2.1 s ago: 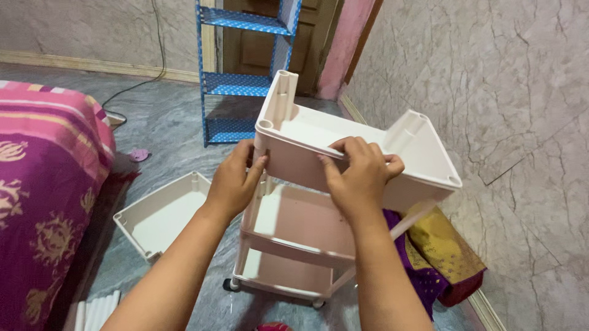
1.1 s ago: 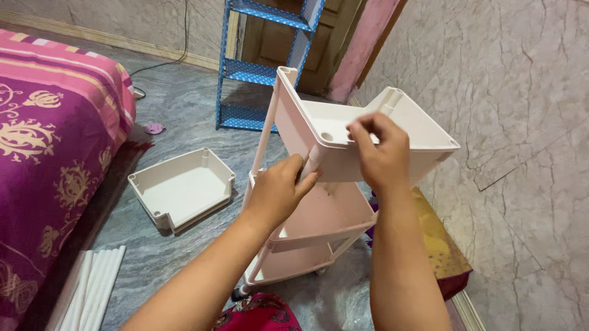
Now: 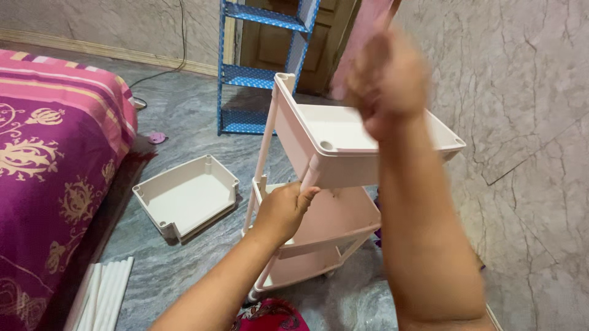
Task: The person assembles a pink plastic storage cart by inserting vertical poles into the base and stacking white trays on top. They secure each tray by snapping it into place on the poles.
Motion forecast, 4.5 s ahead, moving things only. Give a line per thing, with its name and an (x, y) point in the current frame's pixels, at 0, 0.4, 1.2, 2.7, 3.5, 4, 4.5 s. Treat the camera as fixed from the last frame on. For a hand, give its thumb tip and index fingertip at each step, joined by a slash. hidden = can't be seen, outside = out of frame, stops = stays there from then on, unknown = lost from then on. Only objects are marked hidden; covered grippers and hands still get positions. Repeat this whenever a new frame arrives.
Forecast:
pink plastic storage cart: (324, 188) (322, 191) (323, 192) (303, 185) (297, 184) (297, 191) (299, 184)
left hand: (317, 189)/(301, 204) (317, 192)/(299, 203) (316, 191)/(302, 200) (272, 173)/(270, 194) (271, 177)/(269, 195) stops
right hand: (387, 24)/(386, 70) (325, 77)/(338, 115) (330, 76)/(337, 112) (350, 153)/(356, 137) (271, 61)/(284, 102) (284, 53)/(294, 94) (326, 92)/(327, 133)

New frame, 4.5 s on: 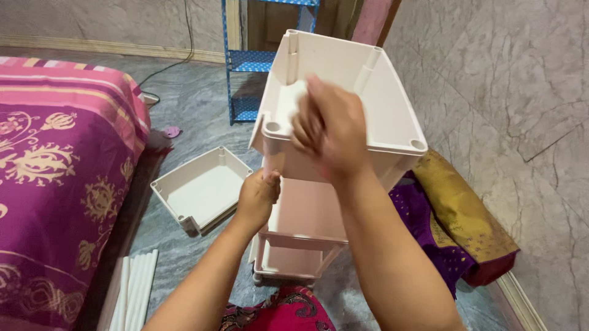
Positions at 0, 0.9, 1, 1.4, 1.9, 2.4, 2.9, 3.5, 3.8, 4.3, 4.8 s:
pink plastic storage cart: (311, 175) (308, 157) (320, 196) stops
pale pink plastic pole: hidden hidden hidden hidden hidden hidden hidden hidden (151, 269) (150, 269) (178, 252)
pale pink plastic pole: hidden hidden hidden hidden hidden hidden hidden (154, 266) (152, 264) (148, 257) (161, 287)
left hand: (273, 173)/(275, 190) (283, 174)/(279, 169) (268, 179)/(265, 168) (215, 214)/(206, 191) (169, 275)/(156, 255) (163, 297)/(152, 284) (145, 312)/(137, 300) (148, 309)/(145, 304) (151, 306)/(149, 307) (153, 301)/(143, 302) (179, 287)/(172, 288)
right hand: (321, 80)/(325, 125) (331, 158)/(334, 163) (306, 177)/(309, 170) (229, 211)/(232, 188) (179, 262)/(174, 240) (168, 293)/(165, 276) (162, 290)/(157, 276) (168, 296)/(166, 284) (168, 297)/(166, 286) (169, 295)/(168, 285) (170, 280)/(175, 278)

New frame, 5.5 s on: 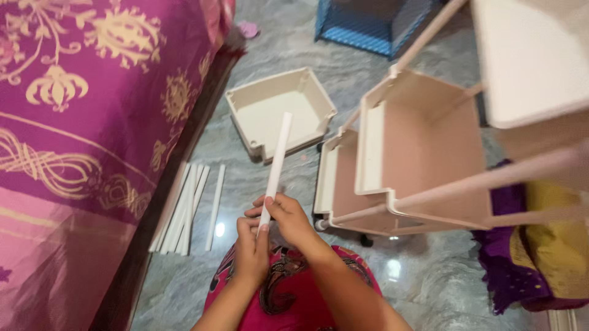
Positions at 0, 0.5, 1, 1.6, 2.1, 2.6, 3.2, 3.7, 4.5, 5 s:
pink plastic storage cart: (451, 143) (451, 143) (451, 143) (451, 143) (455, 176) (459, 185) (465, 193) (469, 195) (472, 192) (488, 180)
pale pink plastic pole: (275, 173) (333, 164) (444, 172) outside hidden hidden outside hidden outside outside
left hand: (264, 226)/(259, 225) (302, 225)/(301, 224) (368, 229)/(378, 217) (529, 188)/(527, 164) (511, 165)/(527, 110) (524, 168)/(534, 114) (532, 176)/(530, 120) (527, 176)/(534, 121) (496, 175)/(511, 120) (496, 175)/(501, 125)
right hand: (269, 197)/(257, 204) (321, 199)/(308, 188) (410, 198)/(399, 187) outside unknown

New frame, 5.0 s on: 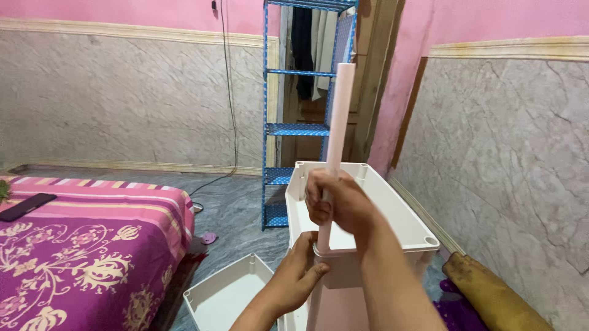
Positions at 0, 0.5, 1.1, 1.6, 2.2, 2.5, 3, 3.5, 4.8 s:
pink plastic storage cart: (348, 271) (356, 271) (349, 279) (350, 287) (344, 286) (344, 286) (343, 293) stops
left hand: (328, 266)/(321, 238) (330, 269)/(323, 240) (331, 268)/(318, 237) (332, 267)/(322, 237) (329, 267)/(324, 235) (327, 266)/(324, 235) (326, 246)/(315, 215) (288, 217)/(297, 225) (334, 273)/(321, 237)
right hand: (314, 169)/(316, 190) (320, 168)/(322, 190) (321, 170)/(329, 191) (344, 166)/(320, 179) (315, 231)/(333, 249) (319, 241)/(329, 255) (344, 206)/(354, 205) (344, 131)/(326, 154) (344, 128)/(336, 164)

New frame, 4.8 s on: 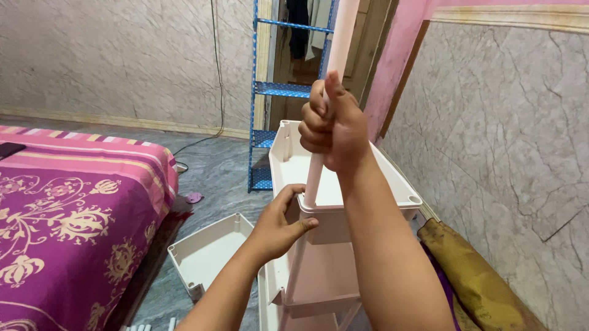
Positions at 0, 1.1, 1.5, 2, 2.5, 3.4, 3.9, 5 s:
pink plastic storage cart: (327, 241) (328, 234) (320, 232) (320, 235) (322, 237) (321, 217) (307, 212) (340, 255)
pale pink plastic pole: (329, 97) (329, 94) (331, 98) (334, 100) (267, 91) stops
left hand: (320, 224)/(309, 191) (316, 223)/(308, 199) (318, 223)/(306, 200) (323, 219)/(312, 199) (315, 207)/(305, 189) (271, 163)/(276, 162) (259, 168)/(252, 151) (170, 310)/(163, 297)
right hand: (340, 70)/(330, 111) (318, 80)/(328, 120) (316, 74)/(311, 97) (313, 104)/(319, 104) (336, 195)/(344, 190) (305, 186)/(300, 170) (282, 192)/(282, 173) (185, 308)/(180, 286)

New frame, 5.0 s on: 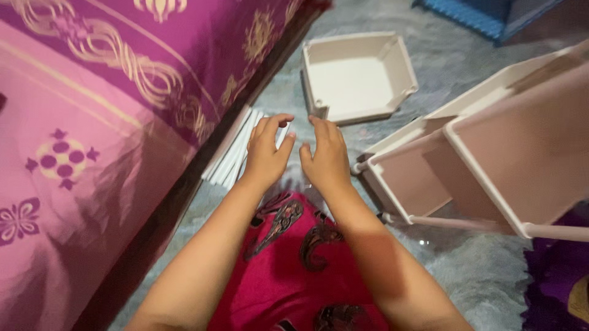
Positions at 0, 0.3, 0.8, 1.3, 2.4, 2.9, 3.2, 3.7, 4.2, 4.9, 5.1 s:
pink plastic storage cart: (497, 165) (497, 165) (497, 165) (497, 165) (497, 165) (497, 165) (497, 165) outside outside outside outside
pale pink plastic pole: (278, 135) (278, 135) (278, 135) (278, 137) (399, 88) outside hidden hidden hidden hidden hidden
left hand: (292, 136)/(289, 118) (282, 152)/(280, 138) (276, 167)/(272, 154) (273, 171)/(267, 163) (345, 171)/(333, 144) (555, 221)/(557, 183) outside outside outside outside outside
right hand: (306, 144)/(312, 117) (292, 152)/(294, 130) (287, 159)/(290, 144) (287, 165)/(290, 153) (376, 101)/(361, 101) unknown

